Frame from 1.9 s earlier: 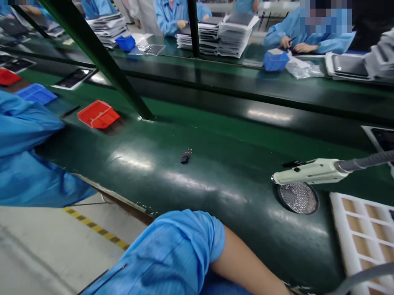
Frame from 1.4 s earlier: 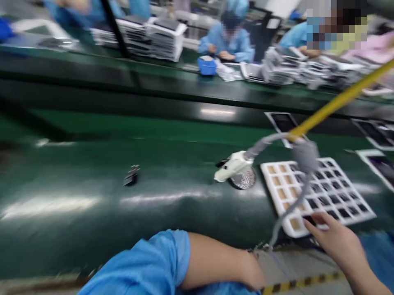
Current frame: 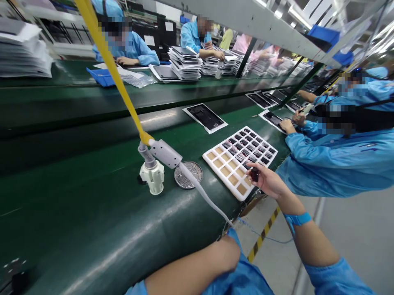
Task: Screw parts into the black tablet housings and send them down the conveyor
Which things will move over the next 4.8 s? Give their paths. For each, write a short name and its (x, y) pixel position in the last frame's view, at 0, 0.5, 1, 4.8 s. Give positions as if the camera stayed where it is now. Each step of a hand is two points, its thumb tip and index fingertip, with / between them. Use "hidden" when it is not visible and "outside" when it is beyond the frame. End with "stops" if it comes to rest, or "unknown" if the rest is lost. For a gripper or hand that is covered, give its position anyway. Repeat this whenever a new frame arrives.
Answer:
pale green electric screwdriver: (152, 175) (152, 175) (152, 175) (190, 156)
small black speaker part: (254, 175) (248, 182) (220, 180) (228, 162)
left hand: (230, 265)/(228, 263) (231, 266)/(228, 264) (230, 265)/(227, 260) (138, 163)/(134, 159)
right hand: (255, 163)/(248, 166) (244, 178)/(243, 172) (214, 184)/(210, 176) (182, 163)/(176, 148)

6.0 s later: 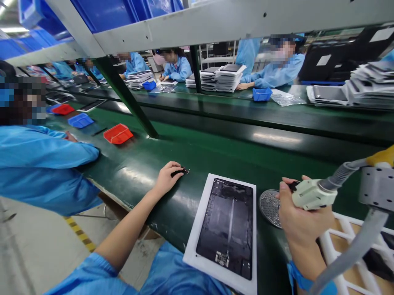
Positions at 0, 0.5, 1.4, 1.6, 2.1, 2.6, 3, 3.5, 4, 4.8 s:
pale green electric screwdriver: (312, 195) (311, 196) (310, 194) (310, 193) (316, 193) (310, 184) (308, 183) (308, 182) (289, 173) (307, 179)
small black speaker part: (178, 172) (180, 168) (222, 168) (247, 186) (248, 187) hidden hidden hidden hidden hidden
left hand: (181, 172)/(183, 171) (179, 168)/(179, 170) (225, 166)/(226, 166) (248, 184)/(251, 188) (248, 185)/(250, 190) (252, 186)/(253, 190) stops
right hand: (281, 184)/(292, 183) (279, 183)/(292, 181) (282, 182)/(294, 179) (282, 182)/(295, 178) (285, 181)/(296, 179) (279, 172)/(297, 170) (278, 171)/(297, 171) (279, 171)/(300, 168) (262, 166)/(279, 162) (273, 167)/(291, 167)

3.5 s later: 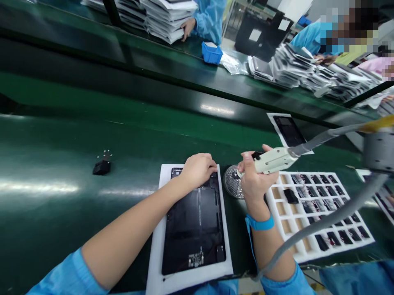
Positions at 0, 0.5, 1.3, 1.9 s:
pale green electric screwdriver: (273, 160) (259, 154) (277, 158) (272, 156)
right hand: (247, 152)/(263, 146) (231, 149)/(246, 142) (245, 149)/(258, 146) (247, 148)/(261, 145)

